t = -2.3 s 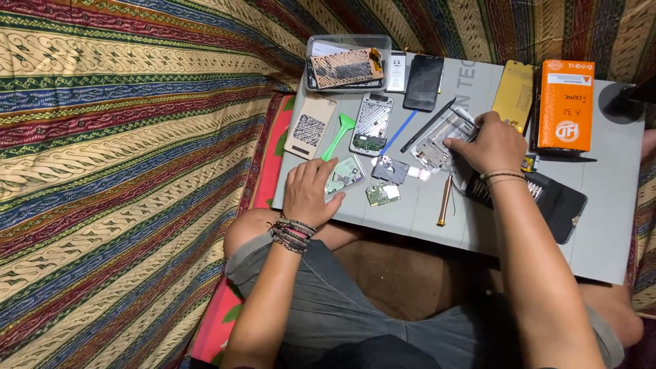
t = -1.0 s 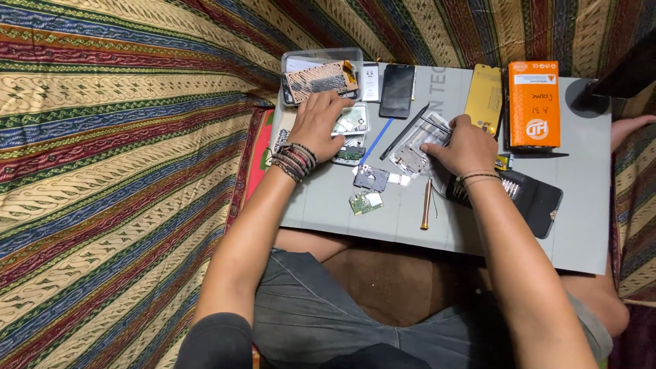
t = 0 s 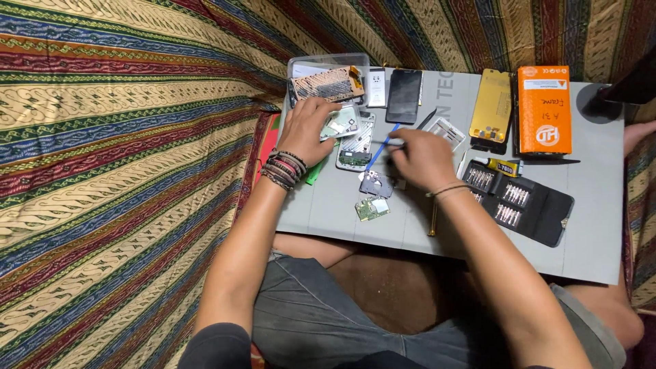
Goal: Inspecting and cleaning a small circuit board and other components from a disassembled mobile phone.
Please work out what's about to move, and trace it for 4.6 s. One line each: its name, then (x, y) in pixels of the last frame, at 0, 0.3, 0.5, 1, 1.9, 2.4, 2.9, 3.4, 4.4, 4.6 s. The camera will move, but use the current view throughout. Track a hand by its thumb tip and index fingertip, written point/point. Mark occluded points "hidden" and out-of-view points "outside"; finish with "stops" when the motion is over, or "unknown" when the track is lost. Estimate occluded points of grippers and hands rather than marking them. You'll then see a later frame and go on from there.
small clear plastic screw box: (340, 123) (335, 125) (334, 126) (343, 130) (358, 134) stops
thin dark-handled cleaning brush: (398, 142) (368, 145) (363, 150) (371, 151) (444, 163) (403, 220) (434, 224) (433, 220) stops
black plastic motherboard cover: (376, 186) (376, 186) (376, 186) (376, 186) (376, 186) (386, 189) (382, 192) hidden hidden (331, 190)
small silver metal shield plates: (404, 187) (404, 187) (404, 187) (404, 187) (404, 187) (404, 187) (404, 187) (405, 189) (376, 202) (369, 201)
left hand: (331, 139)/(338, 108) (326, 141)/(333, 111) (328, 141)/(334, 111) (336, 148)/(343, 118) (343, 153)/(355, 127) (381, 219)/(395, 192) (378, 217)/(391, 195) (396, 226)/(411, 202) (359, 221)/(378, 209) (357, 215)/(372, 207)
right hand: (399, 151)/(392, 137) (375, 155)/(363, 137) (375, 158)/(363, 145) (374, 156)/(369, 150) (436, 168)/(433, 159) (411, 229)/(408, 208) (438, 229)/(439, 216) (434, 223)/(438, 212) stops

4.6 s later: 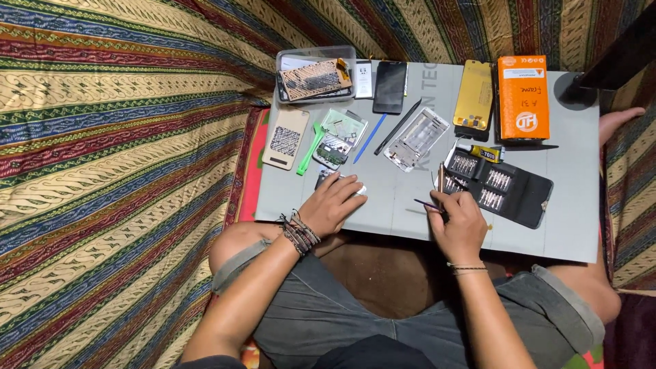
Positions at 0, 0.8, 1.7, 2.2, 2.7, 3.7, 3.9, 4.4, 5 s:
white phone mid-frame: (416, 138) (413, 154) (393, 173) stops
thin dark-handled cleaning brush: (427, 204) (397, 198) (431, 216) (433, 214) (430, 214) (429, 213) (431, 214) (434, 209) (413, 201)
left hand: (350, 203)/(365, 195) (364, 212)/(366, 196) (378, 222)/(383, 197) (379, 222)/(386, 199) (377, 220)/(386, 197) (379, 223)/(387, 197) (379, 223)/(387, 197) (381, 224)/(382, 201) (381, 223)/(380, 201)
right hand: (428, 207)/(433, 195) (404, 202)/(404, 190) (417, 205)/(411, 204) (423, 205)/(413, 211) (419, 209)/(408, 211) (419, 210)/(413, 209) (422, 210)/(415, 208) (424, 204)/(417, 201) (401, 197)/(394, 198)

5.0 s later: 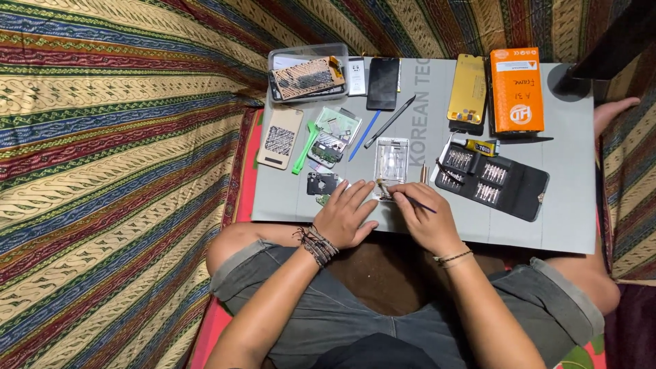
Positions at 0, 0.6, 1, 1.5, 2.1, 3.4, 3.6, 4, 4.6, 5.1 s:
thin dark-handled cleaning brush: (409, 198) (413, 199) (409, 208) (423, 205) (427, 208) (424, 211) (423, 211) (416, 213) (435, 217) (430, 217)
right hand: (398, 194)/(390, 195) (403, 197)/(393, 200) (398, 201)/(390, 206) (412, 196)/(401, 199) (419, 204)/(408, 203) (415, 205)/(402, 207) (415, 203)/(400, 205) (408, 206)/(395, 212) (426, 207)/(412, 209) (420, 204)/(406, 210)

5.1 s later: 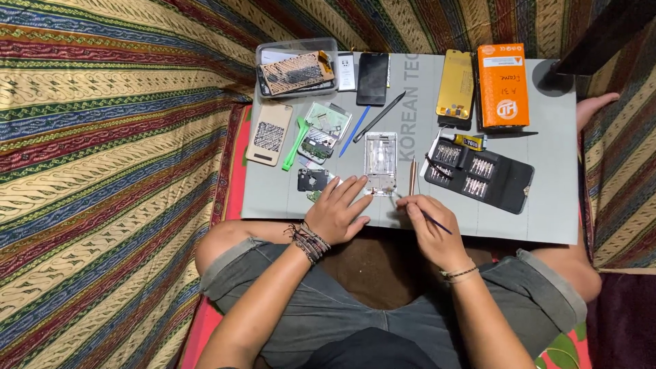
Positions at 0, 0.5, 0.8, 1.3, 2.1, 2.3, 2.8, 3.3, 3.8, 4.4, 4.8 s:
thin dark-handled cleaning brush: (422, 212) (423, 211) (424, 211) (421, 211) (429, 199) (425, 201) (417, 205) (416, 202) (414, 202) (422, 193) (415, 193)
right hand: (412, 199)/(398, 206) (414, 201)/(401, 206) (416, 201)/(405, 210) (411, 201)/(400, 210) (419, 189)/(404, 201) (414, 191)/(399, 204) (403, 194)/(396, 206) (402, 192)/(395, 204) (400, 193)/(396, 204) (411, 186)/(400, 193) (403, 185)/(391, 193)

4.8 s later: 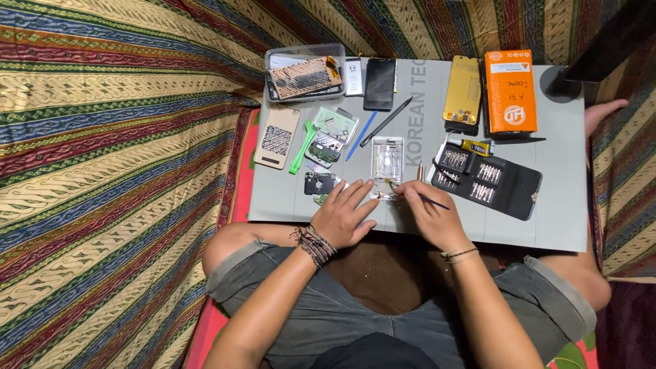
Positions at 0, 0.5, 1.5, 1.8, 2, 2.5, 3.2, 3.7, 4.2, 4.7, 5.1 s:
thin dark-handled cleaning brush: (420, 196) (432, 195) (428, 206) (433, 208) (429, 215) (414, 215) (403, 221) (400, 214) (404, 205) (405, 196) (404, 199)
right hand: (409, 187)/(397, 195) (420, 186)/(408, 196) (416, 198)/(414, 210) (420, 198)/(411, 211) (417, 205)/(407, 217) (401, 206)/(396, 221) (391, 211)/(384, 218) (387, 205)/(382, 213) (393, 197)/(382, 206) (393, 188)/(381, 190) (390, 191)/(378, 196)

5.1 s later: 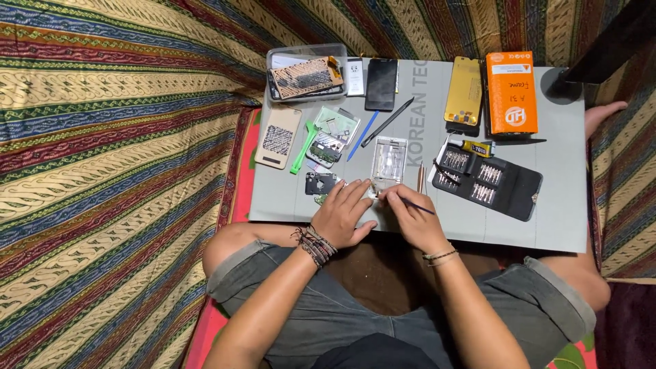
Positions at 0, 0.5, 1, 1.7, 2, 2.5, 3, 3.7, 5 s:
thin dark-handled cleaning brush: (404, 200) (406, 198) (407, 197) (428, 207) (428, 212) (429, 224) (426, 227) (416, 225) (426, 218)
right hand: (390, 192)/(378, 197) (393, 191)/(380, 196) (397, 190)/(383, 193) (415, 197)/(404, 200) (413, 203)/(402, 202) (417, 213)/(406, 211) (407, 214)/(396, 211) (400, 218)/(393, 198) (414, 211)/(402, 204)

